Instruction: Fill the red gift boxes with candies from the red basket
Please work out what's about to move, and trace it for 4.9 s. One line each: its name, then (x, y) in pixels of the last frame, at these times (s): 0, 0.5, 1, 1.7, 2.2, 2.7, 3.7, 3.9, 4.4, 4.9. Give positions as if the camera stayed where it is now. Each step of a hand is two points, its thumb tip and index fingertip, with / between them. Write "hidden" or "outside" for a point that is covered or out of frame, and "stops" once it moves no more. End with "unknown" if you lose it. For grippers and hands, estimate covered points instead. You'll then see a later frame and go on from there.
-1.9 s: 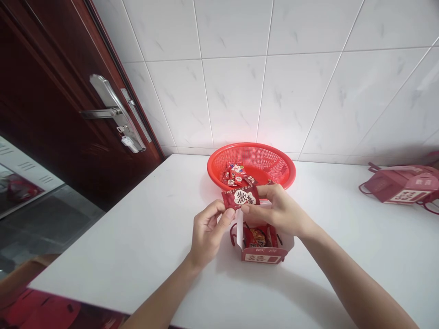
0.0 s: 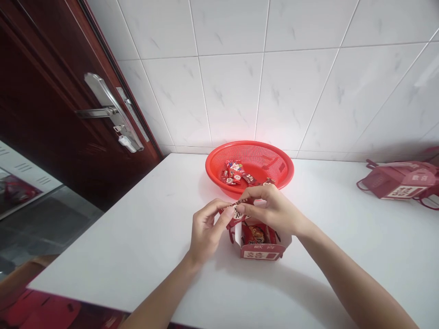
red candy packet with white label: (238, 211) (234, 209) (238, 201) (263, 205) (268, 233) (267, 238) (258, 233) (259, 228) (254, 228) (252, 228)
red gift box with cord handles: (260, 240) (260, 240) (260, 240) (262, 239) (267, 251) (268, 250) (262, 244) (262, 236) stops
left hand: (234, 206)/(237, 215) (231, 203)/(230, 219) (236, 208)/(234, 225) (240, 225)/(250, 219) (235, 243)/(256, 227) (235, 241)/(254, 230) (231, 230)/(244, 224) (231, 229)/(243, 223) (231, 229)/(243, 222) (230, 224)/(241, 219)
right hand: (235, 207)/(241, 216) (229, 214)/(251, 216) (238, 196)/(243, 199) (273, 200)/(273, 206) (287, 233)/(287, 246) (295, 243)/(289, 251) (278, 233)/(267, 238) (279, 227)/(268, 233) (270, 230)/(273, 246) unknown

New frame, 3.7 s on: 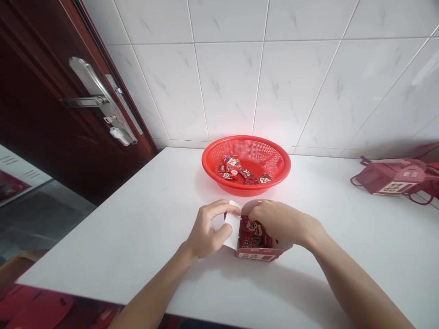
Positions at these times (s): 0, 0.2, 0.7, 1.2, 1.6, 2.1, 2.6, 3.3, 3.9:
red gift box with cord handles: (257, 238) (258, 230) (257, 231) (255, 232) (253, 232) (252, 237) (252, 245) (248, 258) (257, 259)
left hand: (227, 225)/(240, 219) (227, 223)/(239, 217) (227, 223)/(239, 217) (226, 219)/(237, 213) (234, 213)/(238, 205) (251, 226)/(255, 209) (246, 251)/(250, 228) (240, 250)/(229, 212) (250, 247)/(250, 242)
right hand: (274, 227)/(262, 231) (274, 221)/(263, 227) (265, 224)/(268, 239) unknown

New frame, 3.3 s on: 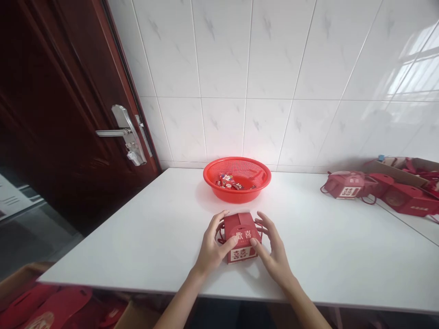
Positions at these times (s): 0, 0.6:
left hand: (235, 234)/(226, 211) (242, 232)/(242, 230)

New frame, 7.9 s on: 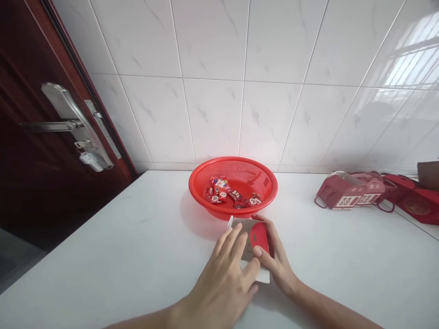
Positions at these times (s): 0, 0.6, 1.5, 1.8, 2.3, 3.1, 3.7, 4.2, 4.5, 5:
red gift box with rounded flaps: (250, 249) (242, 247) (229, 269) (229, 255) (227, 253) (232, 249) (233, 252) (230, 253) stops
dark red candy packet with white label: hidden hidden hidden hidden hidden hidden hidden (233, 198) (227, 199) (217, 169)
left hand: (254, 276)/(256, 260) (263, 304)/(268, 250) (241, 309)/(236, 238) (244, 271)/(230, 229) (218, 247)/(225, 237) (212, 250)/(227, 249) (247, 287)/(240, 241) (206, 208)/(210, 196) (206, 204)/(210, 198) (230, 183)/(229, 176)
right hand: (253, 244)/(254, 217) (262, 238)/(253, 220) (252, 264)/(240, 235) (244, 264)/(236, 234) (246, 251)/(242, 235) (257, 244)/(251, 231) (266, 204)/(261, 199) unknown

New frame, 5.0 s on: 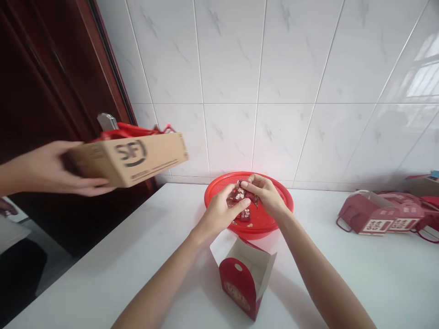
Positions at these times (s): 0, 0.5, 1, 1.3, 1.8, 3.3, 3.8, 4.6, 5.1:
dark red candy packet with white label: (241, 193) (250, 190) (257, 191) (253, 191) (236, 190) stops
orange-red candy pouch with gold print: hidden hidden hidden hidden (246, 201) (250, 192) (249, 190) (247, 193) (243, 194)
left hand: (247, 200)/(245, 193) (255, 195)/(253, 197) (264, 201)/(258, 191) (249, 189)/(246, 190) (235, 188)/(232, 189) (239, 201)/(237, 190) (232, 189)/(237, 185) (242, 192)/(236, 190) (240, 189)/(233, 189)
right hand: (242, 183)/(250, 188) (255, 172)/(259, 183) (256, 174)/(254, 188) (254, 176)/(249, 182) (242, 213)/(240, 187) (254, 187)/(251, 188) (254, 186)/(249, 185) (251, 184)/(246, 190) (258, 202)/(254, 201)

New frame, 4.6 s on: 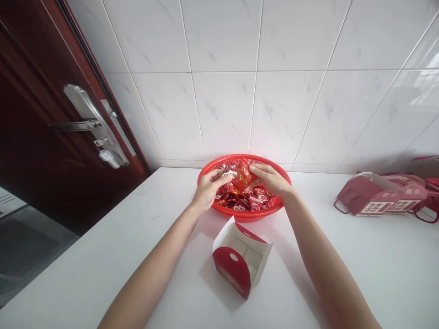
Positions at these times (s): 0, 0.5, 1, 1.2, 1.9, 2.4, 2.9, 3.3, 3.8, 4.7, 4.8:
orange-red candy pouch with gold print: (242, 176) (238, 178) (239, 178) (239, 178) (238, 179) (236, 181) stops
small red patterned candy: hidden hidden hidden hidden (254, 186) (244, 173) (237, 174) (238, 175) (238, 176) (230, 181) (230, 181)
right hand: (246, 167)/(241, 173) (254, 185)/(250, 185) (262, 198)/(257, 202) (263, 197)/(253, 195) (259, 195)/(255, 196) (253, 177)/(252, 173) (242, 178)/(234, 181) (242, 168)/(244, 154) (239, 175)/(240, 165) (235, 177)/(238, 167) (235, 179)/(240, 168)

